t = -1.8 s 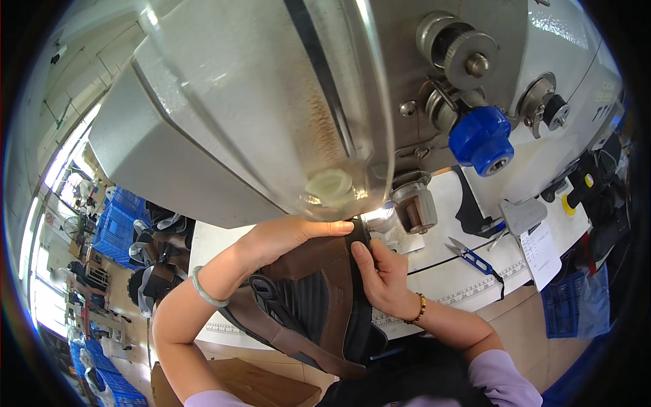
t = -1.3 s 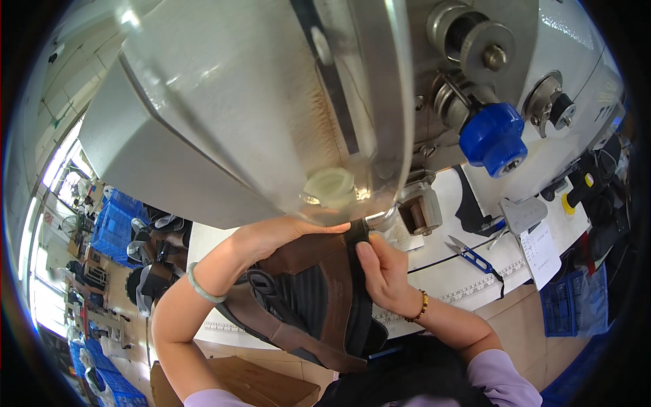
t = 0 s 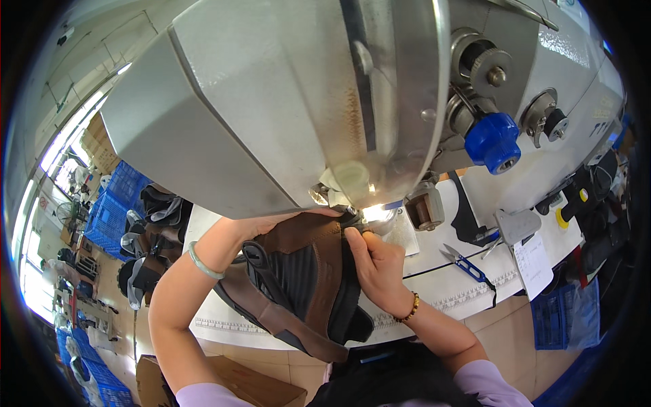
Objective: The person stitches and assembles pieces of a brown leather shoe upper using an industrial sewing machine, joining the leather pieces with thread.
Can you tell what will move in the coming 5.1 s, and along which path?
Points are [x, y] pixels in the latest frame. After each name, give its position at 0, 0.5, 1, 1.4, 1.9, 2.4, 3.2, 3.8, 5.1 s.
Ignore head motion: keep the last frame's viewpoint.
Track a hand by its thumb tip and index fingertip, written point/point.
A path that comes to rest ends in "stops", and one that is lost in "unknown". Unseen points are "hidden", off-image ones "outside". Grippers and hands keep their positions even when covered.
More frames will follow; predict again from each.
blue thread snips: [465, 265] [465, 265] [465, 265] [462, 259] hidden hidden [378, 264] [374, 253] [386, 257]
left hand: [329, 201]/[323, 185] [299, 205]/[307, 180] [298, 207]/[304, 177] [347, 218]/[335, 226] [320, 215]/[317, 210] [334, 215]/[331, 213] [352, 215]/[343, 230] [347, 216]/[345, 186] [339, 213]/[345, 196]
right hand: [349, 234]/[356, 250] [348, 231]/[359, 254] [401, 268]/[407, 262] [465, 260]/[468, 249] [397, 237]/[400, 224] [396, 231]/[394, 224] [348, 258]/[350, 244] [346, 250]/[344, 248] [358, 253]/[354, 255]

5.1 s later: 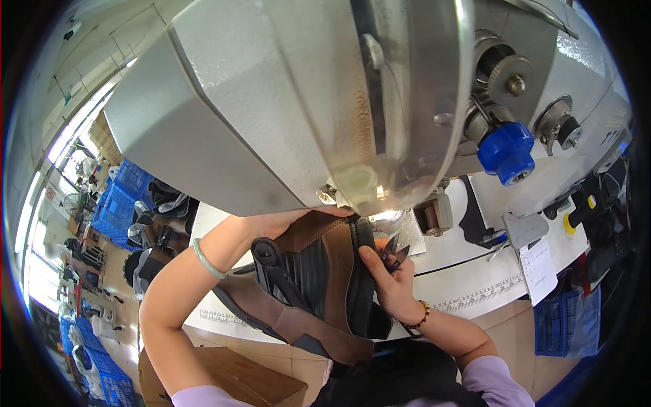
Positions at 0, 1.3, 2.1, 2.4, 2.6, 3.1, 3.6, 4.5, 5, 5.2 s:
brown and black leather shoe upper: [310, 285] [404, 298] [391, 299] [393, 297] [392, 297] [393, 295] [391, 294] [382, 295] [362, 294] [346, 292]
left hand: [346, 211]/[353, 194] [358, 233]/[358, 223] [356, 237]/[354, 223] [358, 236]/[355, 222] [354, 233]/[356, 224] [365, 246]/[362, 229] [366, 234]/[365, 223] [360, 223]/[363, 218] [356, 228]/[357, 223] [354, 238]/[353, 222]
right hand: [364, 252]/[360, 253] [422, 217]/[416, 211] [409, 219]/[407, 221] [407, 212]/[406, 210] [406, 207]/[406, 206] [407, 211]/[402, 209] [405, 204]/[399, 202] [407, 201]/[399, 204] [402, 225]/[397, 230] [398, 232]/[390, 235]

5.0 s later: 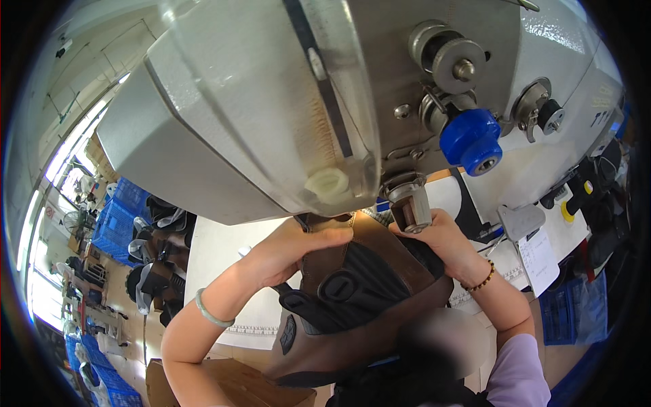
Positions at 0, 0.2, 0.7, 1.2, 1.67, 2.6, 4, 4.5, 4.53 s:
brown and black leather shoe upper: [358, 298] [341, 296] [318, 277] [320, 271] [320, 272] [327, 290] [308, 262] [311, 267] [310, 268]
blue thread snips: hidden hidden [413, 240] [424, 232] [486, 290] stops
left hand: [347, 233]/[349, 227] [346, 242]/[345, 227] [331, 236]/[337, 222] [335, 227]/[332, 201] [327, 222]/[323, 195] [344, 324]/[353, 307] [324, 345]/[328, 341] [292, 352]/[293, 345] [288, 353]/[288, 344]
right hand: [394, 227]/[390, 232] [390, 234]/[383, 238] [377, 242]/[372, 240] [399, 239]/[386, 245] [436, 292]/[444, 265] [371, 365]/[371, 337] [331, 312]/[323, 304] [315, 298]/[308, 288] [313, 297]/[307, 287]

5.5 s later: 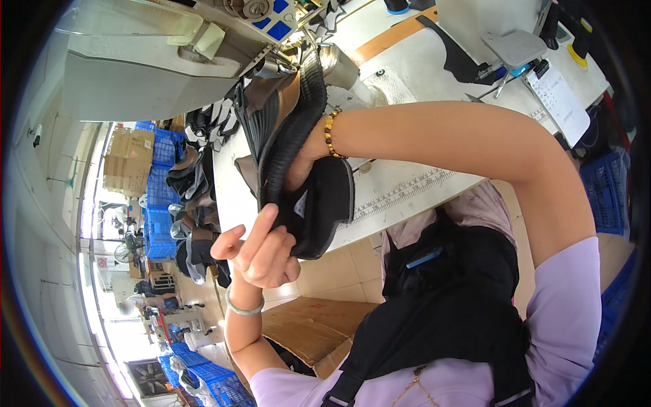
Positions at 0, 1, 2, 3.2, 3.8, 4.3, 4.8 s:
brown and black leather shoe upper: [285, 158] [280, 148] [286, 155] [306, 157] [300, 151] [294, 156] [297, 152]
left hand: [286, 249]/[285, 240] [309, 245]/[305, 239] [324, 245]/[325, 239] [326, 218]/[343, 203] [338, 216]/[347, 200] [297, 123]/[290, 104] [305, 112]/[296, 90]
right hand: [283, 177]/[283, 178] [303, 198]/[301, 194] [385, 210]/[359, 201] [368, 243]/[366, 236] [320, 147]/[338, 151] [313, 122]/[317, 106] [321, 121]/[319, 111]

